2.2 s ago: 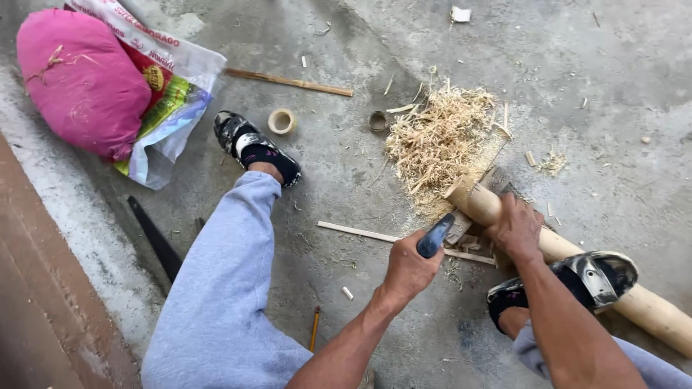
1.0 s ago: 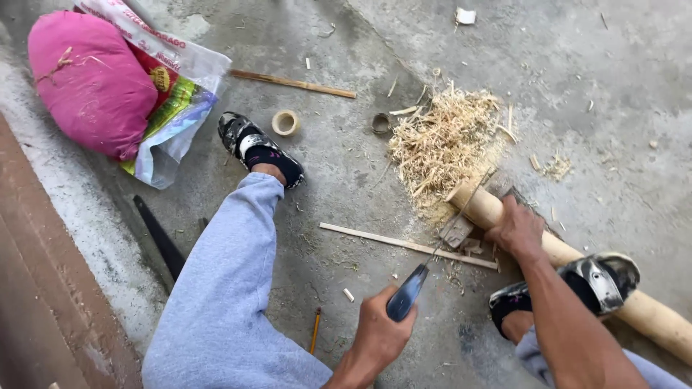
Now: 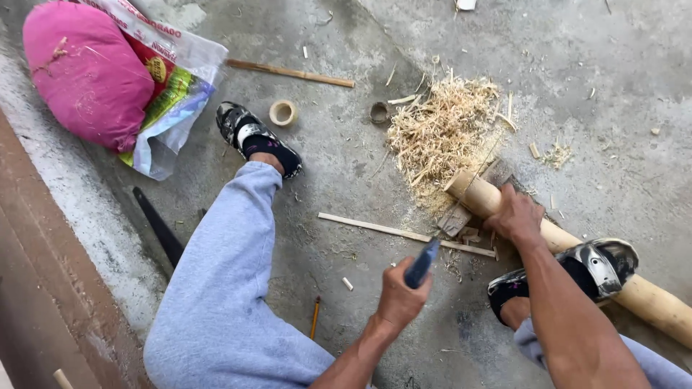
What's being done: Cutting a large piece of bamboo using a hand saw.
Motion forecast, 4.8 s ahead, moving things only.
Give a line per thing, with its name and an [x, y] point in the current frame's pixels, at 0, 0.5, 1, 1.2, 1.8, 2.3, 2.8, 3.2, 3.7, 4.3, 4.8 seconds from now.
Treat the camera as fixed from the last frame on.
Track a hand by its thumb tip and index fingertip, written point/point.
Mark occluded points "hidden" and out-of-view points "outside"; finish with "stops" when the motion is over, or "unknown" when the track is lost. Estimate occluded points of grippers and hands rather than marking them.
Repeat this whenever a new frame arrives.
hand saw with dark blue handle: [437, 239] [427, 238] [440, 232] [438, 230] [405, 256] [423, 259] [414, 286] [428, 275] [435, 263] [454, 240] [397, 262]
large bamboo pole: [562, 242] [559, 234] [560, 241] [561, 241] [560, 245] [559, 243] [560, 247] [561, 247] [558, 246] [567, 250] [563, 257]
left hand: [429, 272]/[422, 281] [422, 275]/[416, 282] [432, 269]/[424, 273] [430, 263]/[423, 270] [407, 305]/[390, 315] [420, 300]/[412, 311] [413, 325]/[404, 335] [425, 317]/[417, 325] [433, 297]/[420, 307] [450, 284]/[437, 289] [391, 304]/[374, 319]
right hand: [484, 226]/[500, 200] [484, 222]/[502, 196] [485, 225]/[501, 198] [489, 221]/[502, 199] [489, 222]/[506, 194] [485, 228]/[499, 204] [483, 229]/[499, 204] [484, 227]/[501, 203] [493, 217]/[501, 199] [494, 227]/[501, 206] [474, 236]/[499, 206]

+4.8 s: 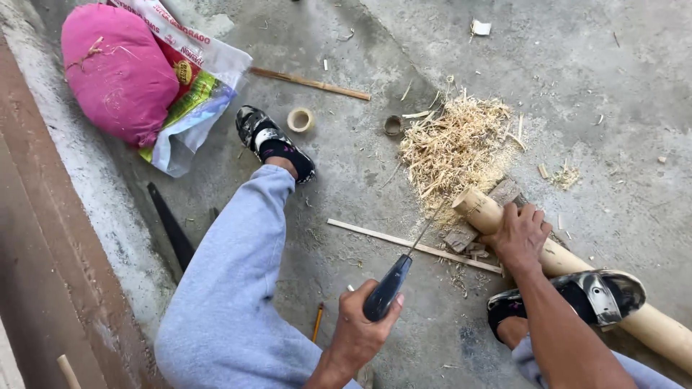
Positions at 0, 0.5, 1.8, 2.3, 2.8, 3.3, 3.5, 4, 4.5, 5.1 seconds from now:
hand saw with dark blue handle: [408, 255] [408, 248] [417, 249] [416, 249] [421, 249] [454, 235] [457, 234] [457, 236] [420, 282] [446, 248]
left hand: [400, 294]/[383, 308] [403, 287]/[388, 299] [410, 288]/[399, 297] [411, 289]/[400, 298] [414, 287]/[402, 295] [445, 273]/[431, 282] [450, 269]/[436, 277] [448, 268]/[433, 278] [412, 315]/[396, 322] [434, 283]/[428, 289]
right hand: [479, 240]/[505, 213] [483, 234]/[485, 202] [486, 235]/[511, 208] [484, 233]/[504, 206] [487, 235]/[511, 210] [486, 224]/[515, 208] [494, 205]/[513, 213] stops

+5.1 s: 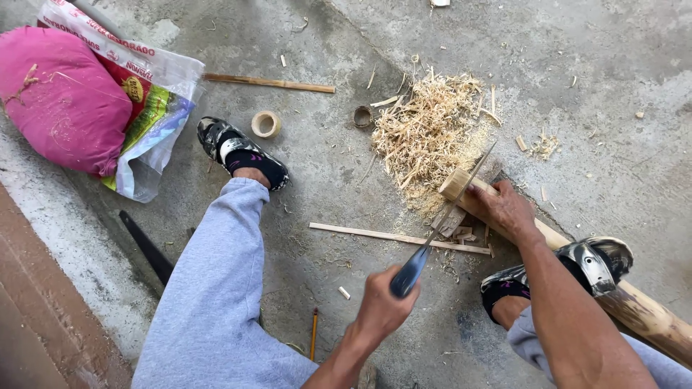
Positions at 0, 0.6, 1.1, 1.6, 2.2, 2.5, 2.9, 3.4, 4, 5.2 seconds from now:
hand saw with dark blue handle: [425, 246] [409, 270] [420, 246] [448, 194] [425, 245] [424, 256] [439, 222] [440, 215] [422, 248] [433, 222]
left hand: [417, 284]/[411, 292] [403, 305]/[397, 312] [416, 283]/[411, 286] [443, 229]/[440, 230] [419, 283]/[412, 290] [416, 292]/[406, 301] [432, 256]/[429, 254] [433, 252]/[430, 257] [414, 285]/[410, 290] [421, 264]/[416, 269]
right hand: [473, 190]/[491, 194] [469, 192]/[487, 194] [471, 195]/[485, 188] [485, 220]/[496, 198] [484, 229]/[503, 203] [484, 225]/[501, 202] stops

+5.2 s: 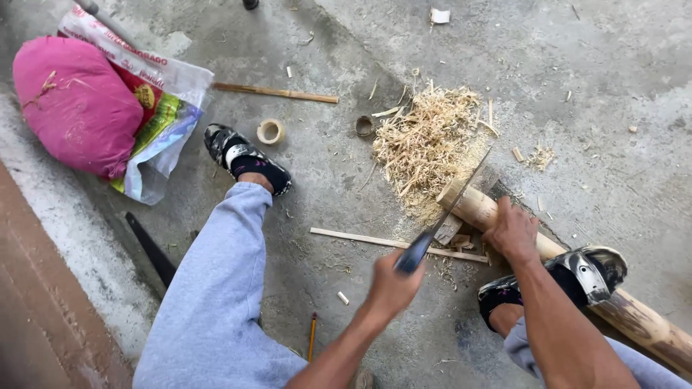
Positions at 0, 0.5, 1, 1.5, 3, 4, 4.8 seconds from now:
hand saw with dark blue handle: [430, 232] [454, 205] [426, 253] [433, 247] [449, 217] [458, 220] [448, 222]
left hand: [418, 273]/[414, 278] [448, 238]/[443, 248] [420, 290]/[417, 298] [425, 284]/[423, 285] [442, 260]/[441, 270] [451, 254]/[447, 265] [449, 254]/[442, 263]
right hand: [483, 237]/[497, 218] [475, 241]/[497, 221] [479, 238]/[496, 221] [477, 236]/[498, 218] [476, 234]/[494, 216] [476, 240]/[496, 220] [470, 244]/[489, 221]

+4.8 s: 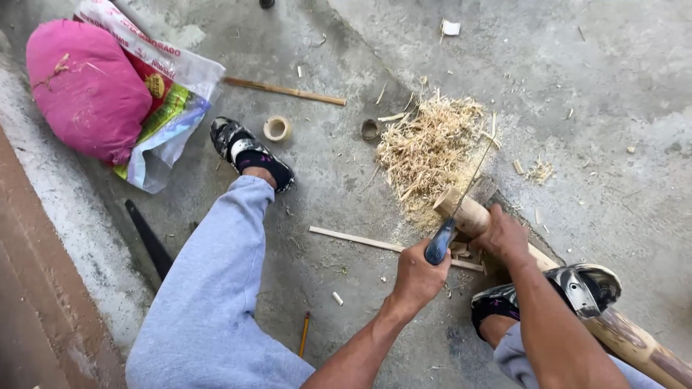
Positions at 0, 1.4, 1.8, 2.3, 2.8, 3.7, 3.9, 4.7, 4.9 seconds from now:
hand saw with dark blue handle: [452, 218] [417, 284] [453, 221] [444, 226] [361, 239] [387, 256] [395, 253] [431, 241] [434, 239]
left hand: [450, 250]/[443, 258] [420, 317]/[411, 323] [452, 249]/[448, 255] [437, 265]/[432, 273] [367, 285]/[357, 298] [389, 298]/[378, 305] [393, 296]/[382, 305] [423, 276]/[416, 279] [422, 280]/[415, 285]
right hand: [470, 245]/[491, 223] [476, 236]/[490, 222] [472, 238]/[489, 220] [481, 232]/[490, 224] [455, 225]/[472, 198] [460, 236]/[454, 214] [473, 239]/[482, 219] [479, 240]/[492, 222] [476, 241]/[493, 219]

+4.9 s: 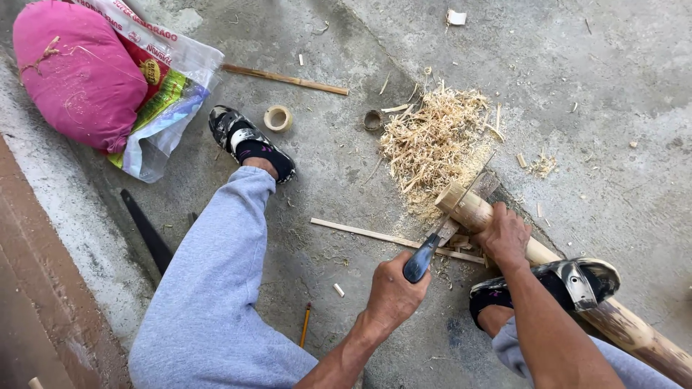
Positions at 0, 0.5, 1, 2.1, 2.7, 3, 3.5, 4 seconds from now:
hand saw with dark blue handle: [437, 233] [450, 224] [435, 240] [428, 253] [453, 225] [431, 260] [430, 260] [454, 245]
left hand: [425, 274]/[418, 279] [434, 267]/[427, 274] [423, 278]/[416, 283] [416, 293]/[413, 295] [444, 268]/[437, 275] [425, 296]/[418, 303] [425, 299]/[416, 304] [446, 276]/[434, 282]
right hand: [475, 234]/[492, 213] [477, 236]/[492, 217] [484, 232]/[496, 216] [487, 233]/[494, 222] [489, 229]/[491, 219] [488, 227]/[490, 218] [484, 225]/[488, 216] [472, 234]/[493, 212]

